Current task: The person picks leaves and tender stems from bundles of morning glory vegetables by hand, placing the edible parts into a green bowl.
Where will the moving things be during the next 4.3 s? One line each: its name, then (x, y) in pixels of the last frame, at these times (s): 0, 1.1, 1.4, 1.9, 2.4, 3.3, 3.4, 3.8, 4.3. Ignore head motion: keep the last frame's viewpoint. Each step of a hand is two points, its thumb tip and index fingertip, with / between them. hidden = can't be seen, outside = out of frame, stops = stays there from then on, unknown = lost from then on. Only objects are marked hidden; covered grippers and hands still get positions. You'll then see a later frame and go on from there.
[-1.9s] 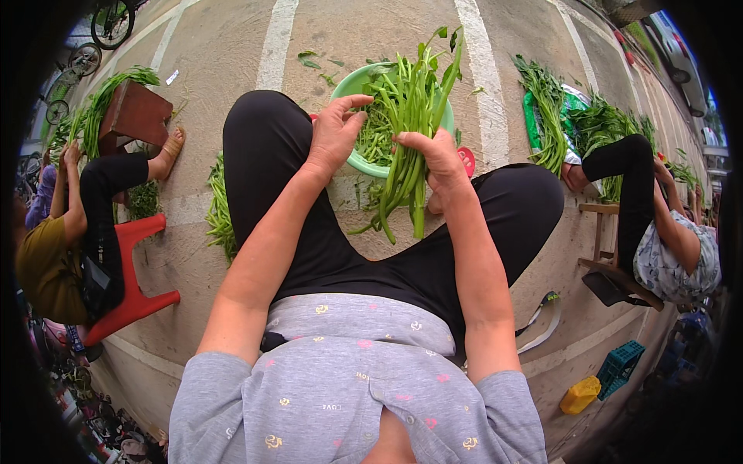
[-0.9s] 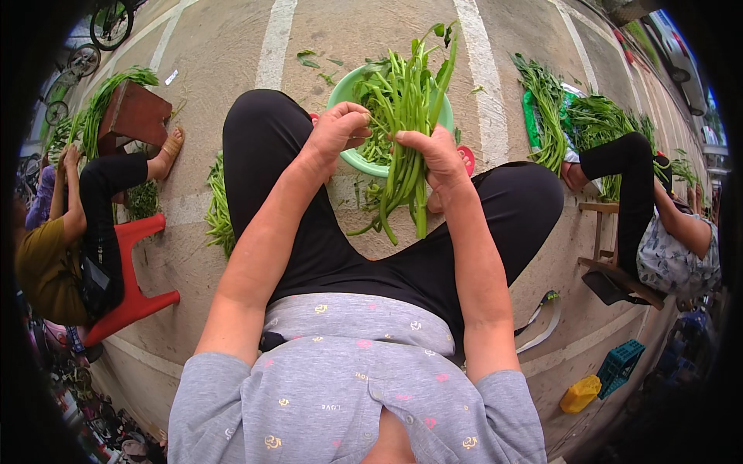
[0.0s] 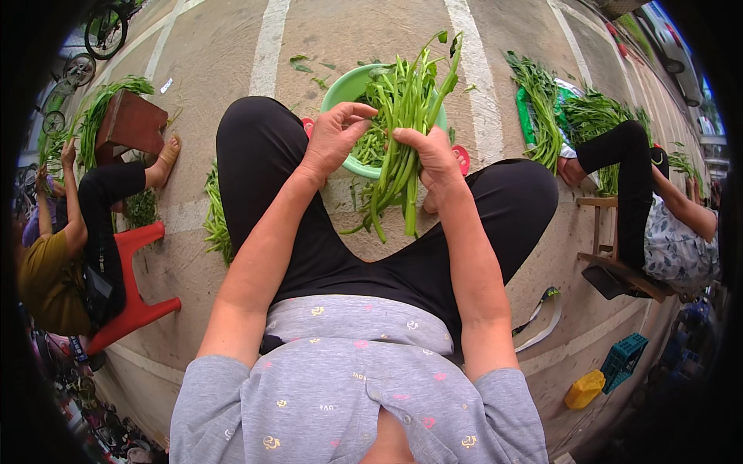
bundle of morning glory stems: (407, 128) (403, 129) (405, 127) (401, 128) (401, 129) (407, 127) (396, 125) (366, 127) (359, 123)
left hand: (369, 121)/(371, 115) (358, 117)/(366, 112) (371, 116)/(373, 115) (381, 128)/(377, 122) (384, 137)/(380, 120) (370, 116)/(373, 134) (373, 120)/(384, 142) (378, 124)/(386, 111) (372, 122)/(382, 108)
right hand: (398, 131)/(397, 117) (394, 133)/(393, 117) (398, 129)/(398, 114) (392, 131)/(391, 114) (394, 130)/(392, 116) (397, 130)/(395, 113) (389, 141)/(384, 118) (376, 150)/(361, 126) (392, 123)/(379, 119)

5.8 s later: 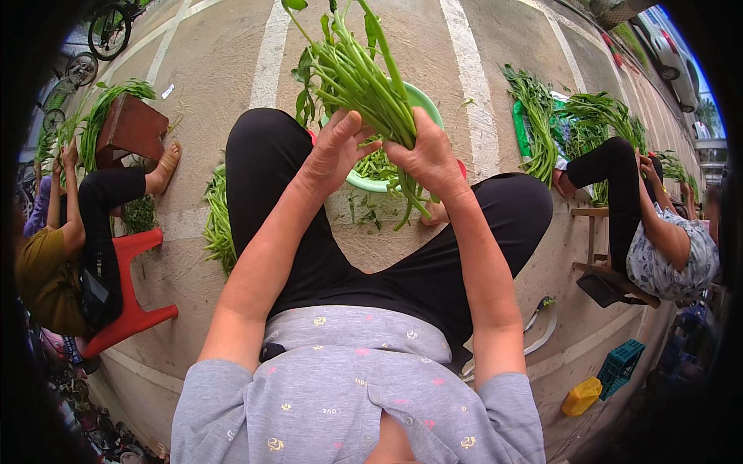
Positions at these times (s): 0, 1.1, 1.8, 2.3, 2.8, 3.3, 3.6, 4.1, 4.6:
bundle of morning glory stems: (377, 102) (509, 248) (479, 289) (485, 288) (530, 290) hidden hidden hidden hidden
left hand: (352, 110)/(372, 100) (321, 125)/(334, 110) outside outside outside outside outside (127, 268)/(95, 231) (247, 225)/(215, 225)
right hand: (391, 141)/(400, 120) (494, 234)/(496, 229) (463, 277)/(466, 273) (461, 279)/(472, 266) (542, 154)/(552, 143) (430, 123)/(432, 109) (424, 143)/(425, 129) stops

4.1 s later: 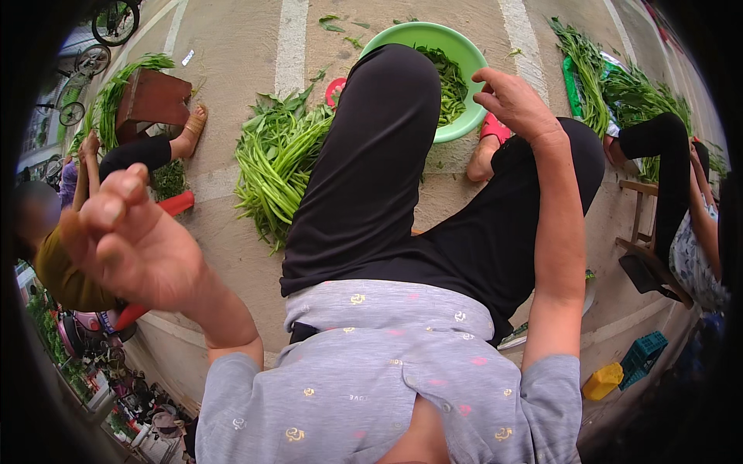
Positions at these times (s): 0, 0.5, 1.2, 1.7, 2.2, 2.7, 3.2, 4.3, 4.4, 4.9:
bundle of morning glory stems: hidden (261, 168) (262, 168) (264, 168) (254, 173) (231, 196) (180, 195) (381, 80) (387, 82) (395, 101)
left hand: (126, 251)/(89, 218) (282, 178)/(248, 179) (282, 178)/(253, 178) (287, 172)/(258, 182) (270, 186)/(259, 181) (239, 202)/(242, 195) (152, 186)/(156, 160) (399, 69)/(387, 56) (404, 73)/(394, 60) (415, 85)/(406, 79)
right hand: (481, 94)/(480, 78) (481, 95)/(480, 80) (480, 95)/(479, 79) (480, 96)/(479, 81) (478, 95)/(477, 80) (478, 95)/(478, 79) (477, 94)/(478, 80) (433, 94)/(433, 87) (421, 102)/(423, 95) (476, 76)/(474, 79)

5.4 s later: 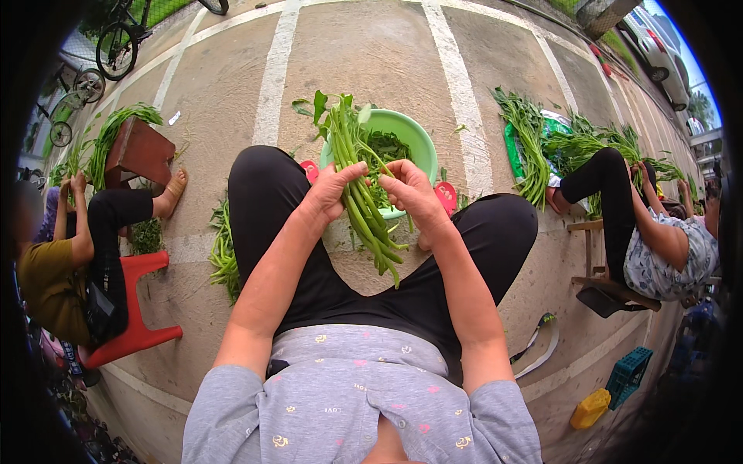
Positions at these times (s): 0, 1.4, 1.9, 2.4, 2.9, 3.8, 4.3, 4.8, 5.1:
bundle of morning glory stems: (355, 183) (347, 184) (363, 179) (345, 183) (353, 188) (346, 183) (336, 178) (355, 177) (376, 165)
left hand: (363, 164)/(362, 163) (354, 162)/(348, 158) (366, 167)/(364, 154) (353, 163)/(345, 159) (362, 165)/(354, 159) (356, 164)/(348, 158) (341, 159)/(334, 154) (361, 161)/(360, 154) (360, 157)/(369, 148)
right hand: (385, 176)/(386, 171) (455, 144)/(455, 142) (370, 185)/(376, 173) (456, 141)/(461, 142) (405, 158)/(410, 150) (445, 144)/(454, 141) (463, 140)/(464, 141) (423, 153)/(425, 148) (383, 170)/(387, 161)

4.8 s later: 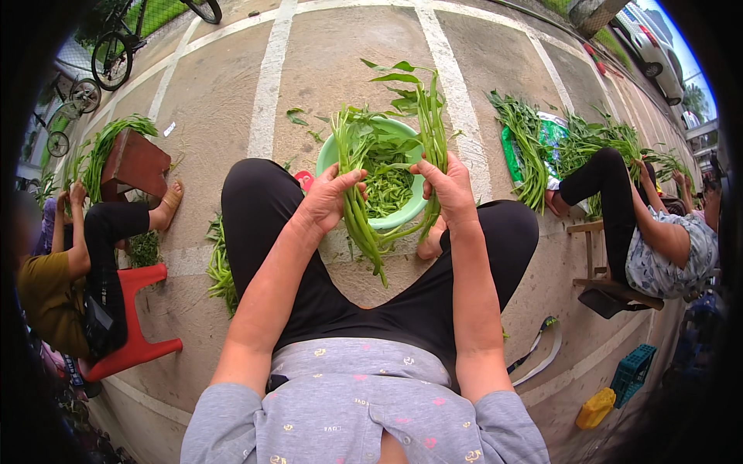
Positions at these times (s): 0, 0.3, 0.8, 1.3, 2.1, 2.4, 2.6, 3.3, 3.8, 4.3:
bundle of morning glory stems: (352, 188) (372, 175) (372, 178) (341, 195) (418, 178) (458, 166) (400, 180) (453, 163) (377, 179) (449, 166)
left hand: (357, 171)/(356, 164) (356, 168)/(365, 158) (363, 178)/(359, 160) (346, 175)/(340, 164) (355, 181)/(342, 165) (355, 179)/(342, 163) (370, 184)/(356, 163) (356, 175)/(344, 164) (366, 187)/(362, 167) (355, 177)/(348, 167)
right hand: (420, 162)/(422, 157) (380, 181)/(384, 171) (378, 185)/(379, 174) (458, 148)/(465, 145) (413, 169)/(415, 161) (438, 154)/(448, 154) (389, 172)/(396, 165) (432, 156)/(440, 154) (373, 189)/(379, 171) (435, 158)/(445, 150)

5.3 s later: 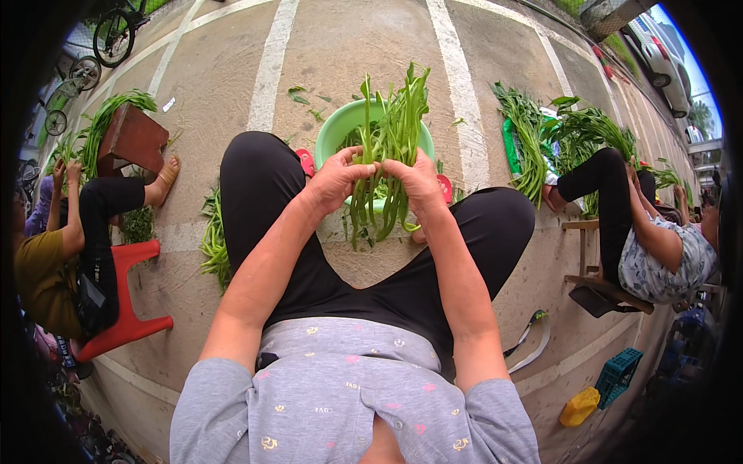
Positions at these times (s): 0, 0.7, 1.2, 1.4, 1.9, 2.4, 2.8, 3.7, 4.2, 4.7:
bundle of morning glory stems: (392, 157) (377, 161) (466, 147) (434, 156) (405, 154) (437, 150) (495, 154) (376, 156) (413, 150) (370, 159)
left hand: (372, 163)/(372, 149) (374, 166)/(371, 154) (347, 151)/(348, 145) (353, 152)/(357, 144) (369, 159)/(376, 158) (315, 129)/(318, 125) (303, 127)/(306, 122) (361, 150)/(365, 147) (339, 140)/(345, 135) (344, 137)/(356, 128)
right hand: (387, 160)/(391, 146) (370, 172)/(378, 151) (446, 138)/(458, 135) (417, 146)/(428, 141) (388, 160)/(398, 143) (421, 150)/(432, 136) (483, 142)/(497, 138) (364, 174)/(373, 150) (397, 154)/(403, 136) (367, 177)/(374, 147)

